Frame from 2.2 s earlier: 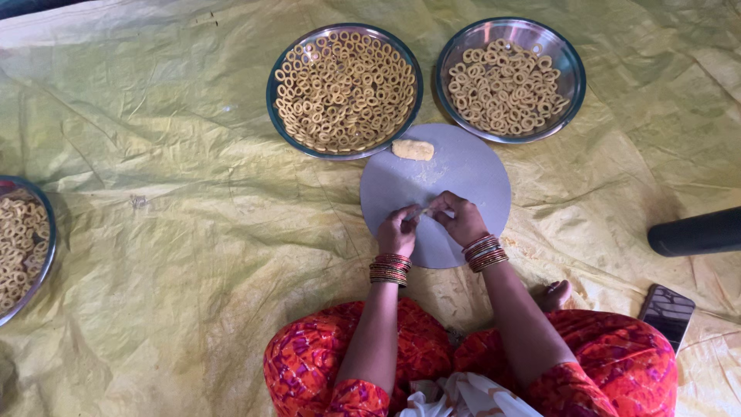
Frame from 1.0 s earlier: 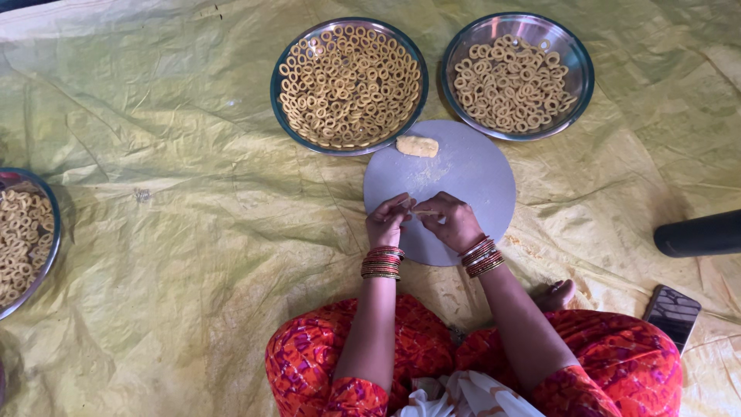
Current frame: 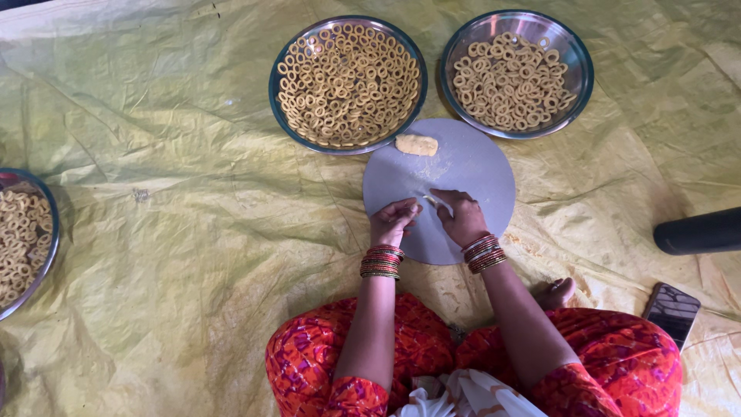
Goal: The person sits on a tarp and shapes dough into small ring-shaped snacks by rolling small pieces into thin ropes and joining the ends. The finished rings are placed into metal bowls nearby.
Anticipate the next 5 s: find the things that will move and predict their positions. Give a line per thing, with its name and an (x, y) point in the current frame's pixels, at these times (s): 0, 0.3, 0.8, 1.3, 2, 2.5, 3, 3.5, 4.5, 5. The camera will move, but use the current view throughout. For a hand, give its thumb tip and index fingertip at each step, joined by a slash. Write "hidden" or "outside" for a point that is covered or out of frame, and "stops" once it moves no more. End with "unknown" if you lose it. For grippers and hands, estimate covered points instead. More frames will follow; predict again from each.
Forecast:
small thin dough strip: (438, 202) (437, 202) (436, 203) (435, 205) (424, 213) (428, 209) (425, 209) (429, 207) (422, 199) (415, 200)
right hand: (441, 209)/(433, 189) (434, 205)/(424, 195) (431, 214)/(426, 208) (451, 190)/(445, 185) (441, 217)/(438, 210) (437, 212)/(431, 206) (432, 209)/(434, 205) (433, 208)/(438, 210) (442, 203)/(433, 194) (422, 210)/(420, 200)

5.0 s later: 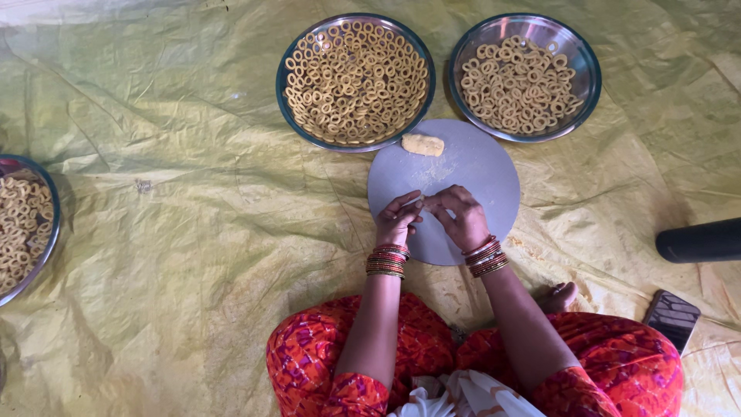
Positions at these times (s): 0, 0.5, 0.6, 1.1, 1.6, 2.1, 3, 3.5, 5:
lump of dough: (423, 145) (423, 145) (423, 145) (423, 145) (423, 145) (423, 145) (429, 208) (427, 226) (427, 127)
small thin dough strip: (421, 199) (429, 206) (427, 207) (429, 203) (430, 218) (465, 165) hidden hidden hidden
left hand: (420, 204)/(418, 195) (425, 211)/(424, 199) (425, 208)/(424, 194) (420, 204)/(423, 187) (422, 216)/(424, 196) (402, 217)/(392, 200) (424, 204)/(410, 188) (430, 216)/(435, 215) (416, 229)/(383, 191)
right hand: (429, 209)/(427, 199) (437, 207)/(439, 202) (442, 203)/(439, 202) (441, 207)/(432, 198) (444, 218)/(437, 208) (488, 169)/(475, 170) (428, 222)/(421, 192) (438, 217)/(435, 201) (416, 142)/(445, 105)

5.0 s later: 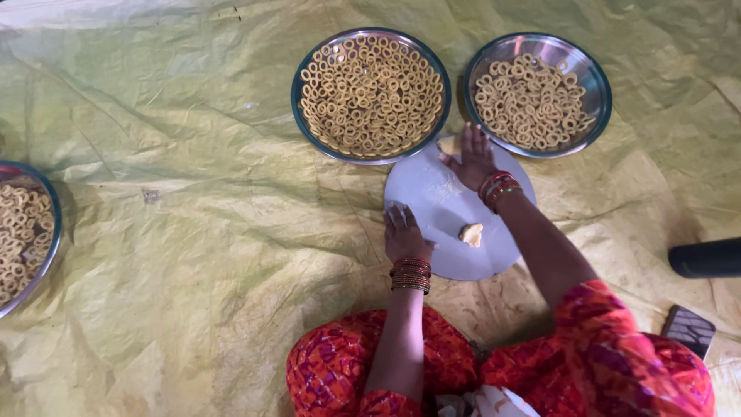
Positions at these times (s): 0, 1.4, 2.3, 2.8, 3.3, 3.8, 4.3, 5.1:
lump of dough: (449, 145) (464, 148) stops
long dough rope: (471, 234) hidden (456, 243) (466, 186) (479, 252) (492, 214) (455, 251) (447, 232)
left hand: (435, 245)/(403, 206) (411, 227)/(412, 210) (410, 229)/(410, 212) (409, 234)/(407, 212) (410, 224)/(413, 212) (409, 222)/(412, 211) (416, 251)/(418, 224) (449, 233)/(447, 232)
right hand: (440, 158)/(468, 125) (435, 236)/(460, 206) (439, 263)/(476, 237) (469, 160)/(509, 139) (430, 263)/(454, 232) (449, 175)/(485, 152) (459, 275)/(462, 244) (503, 228)/(493, 226)

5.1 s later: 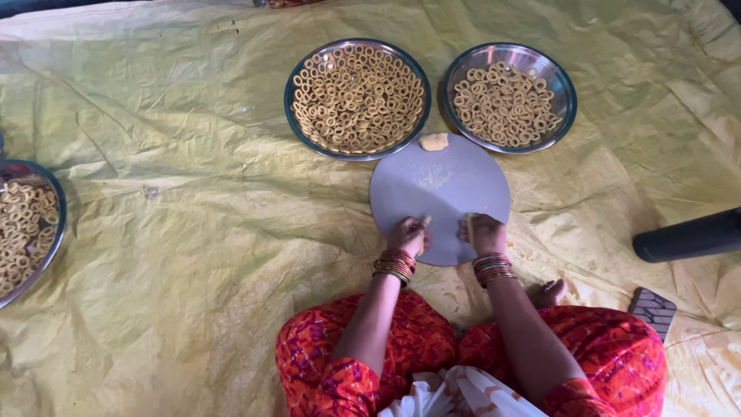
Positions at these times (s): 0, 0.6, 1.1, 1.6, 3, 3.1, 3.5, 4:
long dough rope: (425, 224) (431, 206) (444, 180) (433, 218) (448, 221) (456, 219) (457, 193) (446, 224)
short thick dough rope: (469, 228) (440, 156) stops
left hand: (426, 225)/(425, 224) (422, 225)/(411, 207) (394, 223)/(388, 208) (406, 235)/(389, 208) (395, 222)/(389, 204) stops
right hand: (474, 217)/(466, 215) (469, 151)/(471, 162) (423, 175)/(459, 150) (434, 236)/(438, 212) (464, 229)/(460, 219) (474, 226)/(471, 208) (419, 190)/(441, 151) (417, 267)/(433, 224)

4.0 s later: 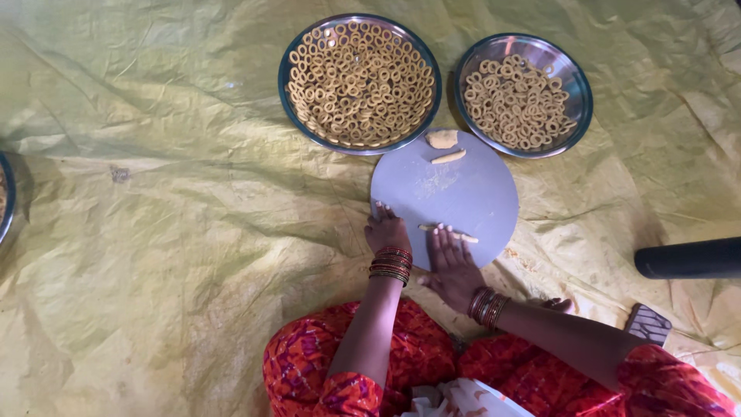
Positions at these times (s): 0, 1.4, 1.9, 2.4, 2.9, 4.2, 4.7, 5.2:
long dough rope: (449, 233) (451, 216) (456, 213) (464, 189) (460, 197) (457, 212) (455, 209) (448, 227)
right hand: (417, 277)/(435, 231) (428, 247)/(451, 206) (441, 253)/(465, 212) (449, 210)/(481, 175) (421, 204)/(446, 164) (408, 208)/(425, 172) (408, 206)/(427, 169) (415, 234)/(435, 195)

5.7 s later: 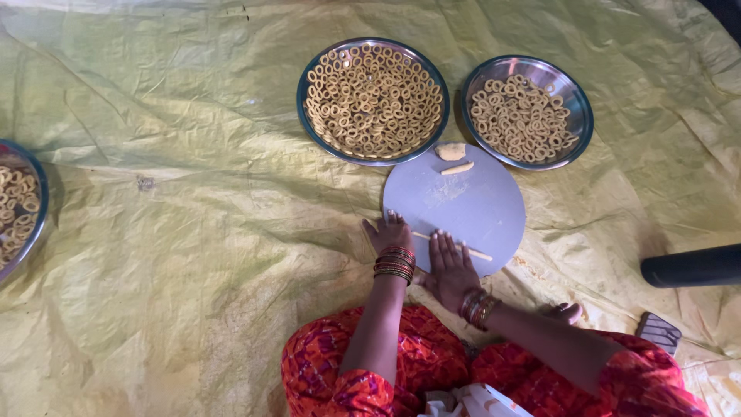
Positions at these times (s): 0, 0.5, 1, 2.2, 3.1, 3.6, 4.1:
long dough rope: (452, 246) (453, 224) (456, 204) (459, 193) (458, 232) (465, 214) (464, 199)
left hand: (403, 225)/(396, 208) (411, 246)/(395, 213) (402, 232)/(396, 214) stops
right hand: (419, 276)/(435, 235) (418, 254)/(432, 214) (432, 213)/(457, 178) (448, 195)/(478, 165) (466, 283)/(480, 238) (472, 230)/(500, 193) (472, 201)/(502, 168)

